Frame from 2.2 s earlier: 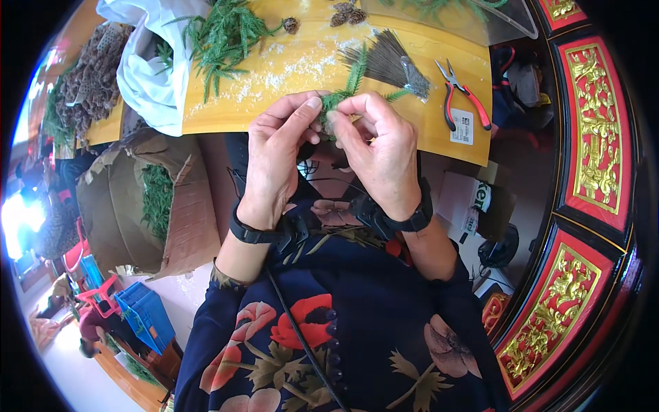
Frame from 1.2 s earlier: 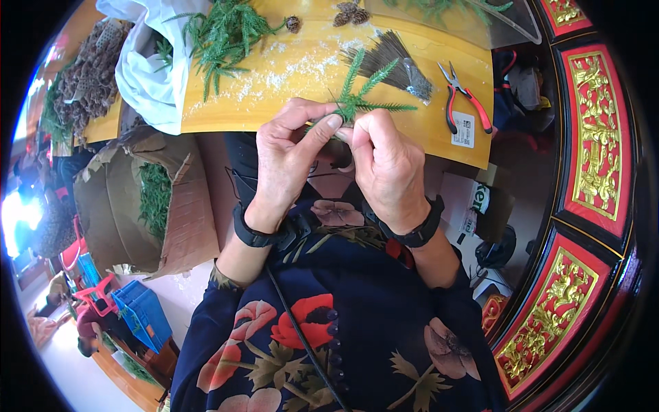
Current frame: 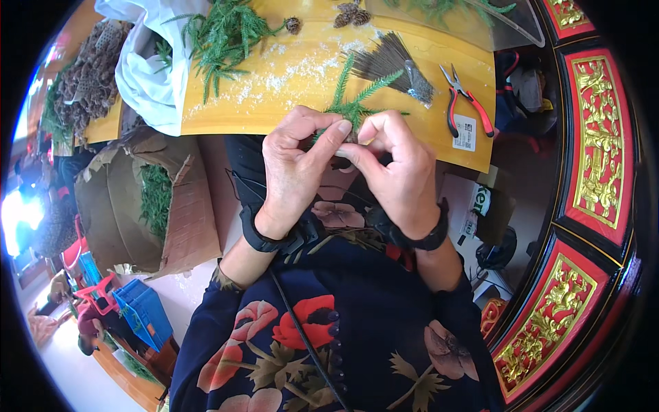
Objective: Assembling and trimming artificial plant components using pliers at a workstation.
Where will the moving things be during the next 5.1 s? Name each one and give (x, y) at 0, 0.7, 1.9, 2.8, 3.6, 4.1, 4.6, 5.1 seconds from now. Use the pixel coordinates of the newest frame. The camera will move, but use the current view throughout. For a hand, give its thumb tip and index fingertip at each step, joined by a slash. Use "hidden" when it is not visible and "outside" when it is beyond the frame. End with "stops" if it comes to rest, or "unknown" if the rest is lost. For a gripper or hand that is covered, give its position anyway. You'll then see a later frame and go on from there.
green sprig with pine cone: (351, 111) (348, 150) (342, 162) (318, 125) (345, 161) (340, 177) (340, 184) (333, 145)
red-handled pliers: (458, 93) (458, 93) (458, 93) hidden (417, 126) (373, 133) (368, 138) (368, 126)
left hand: (344, 131)/(342, 124) (342, 143)/(345, 146) (331, 151)/(331, 152) (318, 131)/(313, 130) (328, 137)/(336, 136) (313, 148)/(330, 149) (321, 153)/(342, 154) (326, 134)/(329, 131)
right hand: (353, 141)/(371, 136) (359, 130)/(350, 124) (347, 137)/(332, 132) (418, 96)/(438, 77) (423, 129)/(431, 111) (389, 133)/(379, 110) (385, 138)/(376, 118) (388, 146)/(385, 126)

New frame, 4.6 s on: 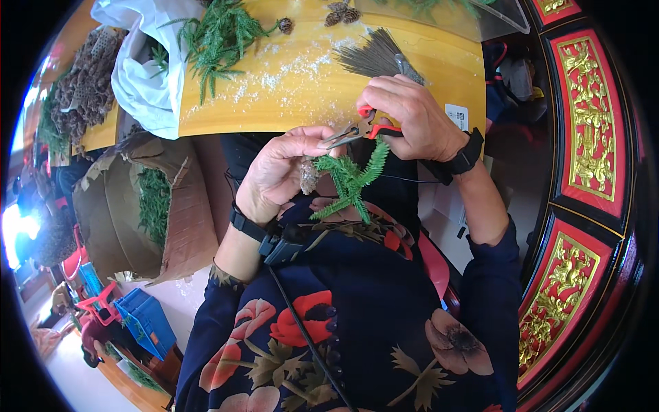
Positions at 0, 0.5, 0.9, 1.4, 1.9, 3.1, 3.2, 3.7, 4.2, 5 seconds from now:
green sprig with pine cone: (338, 173) (330, 138) (335, 159) (334, 167) (326, 123) (304, 112) (305, 112) (318, 114) (325, 120) (317, 119)
red-handled pliers: (362, 129) (362, 118) (366, 118) (366, 122) (356, 119) (350, 125) (350, 126) (351, 120) (355, 127) (346, 116)
left hand: (318, 144)/(338, 145) (322, 127)/(325, 125) (313, 130)/(324, 131) (315, 130)/(333, 139) (322, 125)/(322, 123) (315, 122)/(311, 114) (313, 122)/(309, 113) (314, 125)/(311, 112) (317, 122)/(319, 111) (310, 111)/(313, 107)
right hand: (379, 129)/(370, 109) (383, 137)/(378, 118) (382, 125)/(366, 102) (379, 129)/(368, 114) (370, 136)/(375, 128) (365, 148)/(374, 137) (364, 147)/(373, 136) (363, 137)/(374, 133) (364, 144)/(370, 139) (353, 139)/(359, 139)

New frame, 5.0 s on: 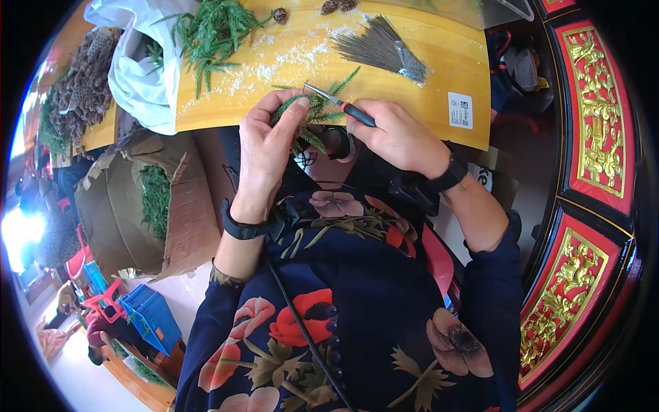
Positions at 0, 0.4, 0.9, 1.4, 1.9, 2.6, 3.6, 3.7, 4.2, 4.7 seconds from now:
green sprig with pine cone: (313, 109) (292, 118) (283, 98) (298, 96) (300, 99) (303, 105) (298, 112) (294, 111) (263, 114) (232, 103)
red-handled pliers: (342, 105) (314, 90) (306, 90) (323, 96) (325, 100) (322, 104) (289, 100) (274, 102) (233, 114) (197, 124)
left hand: (305, 102)/(309, 97) (273, 95)/(285, 97) (266, 95)/(271, 89) (287, 98)/(292, 91) (289, 101)/(295, 95) (293, 108)/(301, 103) (283, 104)/(292, 98) (277, 109)/(285, 102) (259, 133)/(261, 109) (228, 115)/(210, 102)
right hand: (352, 129)/(358, 129) (351, 80)/(355, 78) (346, 108)/(355, 97) (348, 120)/(346, 109) (346, 127)/(350, 120) (351, 128)/(346, 112) (350, 126)/(355, 116) (344, 127)/(347, 116) (319, 127)/(328, 120) (299, 128)/(307, 117)

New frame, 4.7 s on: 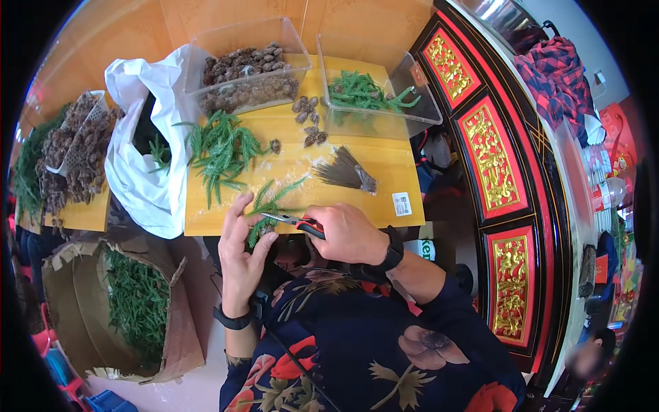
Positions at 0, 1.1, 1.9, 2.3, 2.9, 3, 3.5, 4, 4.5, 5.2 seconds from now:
green sprig with pine cone: (265, 214) (404, 93) hidden hidden hidden hidden hidden hidden hidden hidden
red-handled pliers: (299, 222) (432, 82) (393, 171) (405, 174) stops
small pine cone: (275, 146) (275, 146) (275, 146) (275, 146) (267, 138) (267, 135) (275, 137) (302, 161) (321, 193) (329, 203)
thin wire piece: hidden hidden hidden hidden hidden hidden hidden (359, 172) (337, 199) (339, 202)
left hand: (267, 223)/(257, 212) (275, 234)/(257, 214) (279, 231)/(266, 214) (285, 225)/(272, 211) (276, 158)/(271, 145) (276, 150)/(270, 143) (277, 143)/(267, 134) (303, 171)/(300, 162) (324, 201)/(316, 182) (319, 205)/(324, 188)
right hand: (310, 233)/(313, 225) (419, 82)/(421, 86) (389, 176)/(401, 167) (367, 174)/(372, 162) (344, 177)/(344, 178) (343, 177)/(343, 178) (346, 177)/(345, 176) (355, 176)/(355, 177) (347, 201)/(348, 197) (347, 204)/(349, 200)

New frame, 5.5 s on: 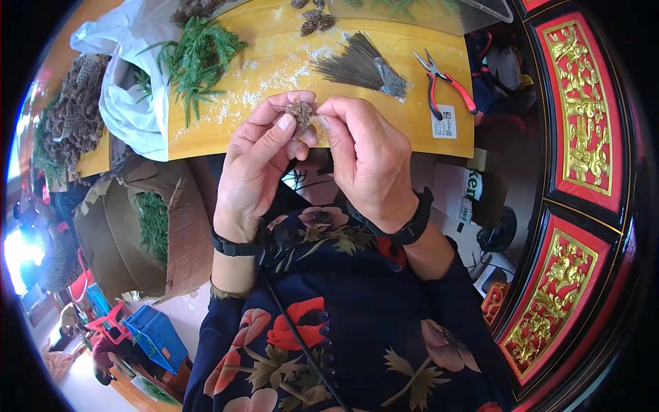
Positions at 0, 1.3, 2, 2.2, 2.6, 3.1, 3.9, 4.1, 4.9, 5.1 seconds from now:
small pine cone: (300, 116) (308, 120) (298, 127) (304, 132) (316, 142) (315, 166) (328, 153) (331, 150) (298, 165) (297, 167)
thin wire piece: (314, 114) (284, 109) (281, 109) (283, 110) (288, 125) (288, 134) (316, 124) (328, 116) (308, 145) hidden
left hand: (287, 119)/(303, 92) (277, 115)/(294, 95) (264, 112)/(282, 104) (268, 114)/(290, 108) (283, 126)/(303, 114) (288, 143)/(303, 141) (314, 143)/(318, 138) (323, 143)/(333, 149) (300, 149)/(317, 160) (301, 152)/(316, 166)
right hand: (330, 119)/(330, 113) (329, 124)/(332, 118) (324, 132)/(327, 130) (334, 128)/(335, 126) (343, 128)/(344, 124) (343, 142)/(342, 136) (315, 140)/(312, 140) (325, 128)/(321, 128) (330, 145)/(318, 143) (327, 153)/(316, 147)

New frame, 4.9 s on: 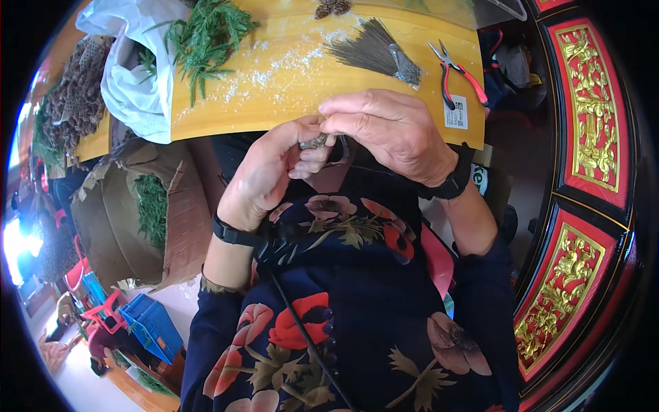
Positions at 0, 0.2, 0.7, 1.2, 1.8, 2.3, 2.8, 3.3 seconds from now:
small pine cone: (314, 140) (315, 142) (331, 140) (342, 122) (359, 140) (331, 101) (355, 115) (386, 107)
left hand: (313, 128)/(330, 140) (314, 130)/(329, 146) (327, 128)/(342, 145) (345, 128)/(336, 118) (348, 131)/(363, 151) (338, 112)/(328, 105) (360, 127)/(342, 115) (244, 26)/(230, 5)
right hand: (345, 125)/(334, 120) (341, 133)/(331, 125) (356, 127)/(344, 120) (363, 122)/(358, 110) (378, 123)/(360, 112) (352, 99)/(349, 92) (368, 107)/(361, 105) (399, 94)/(393, 88)

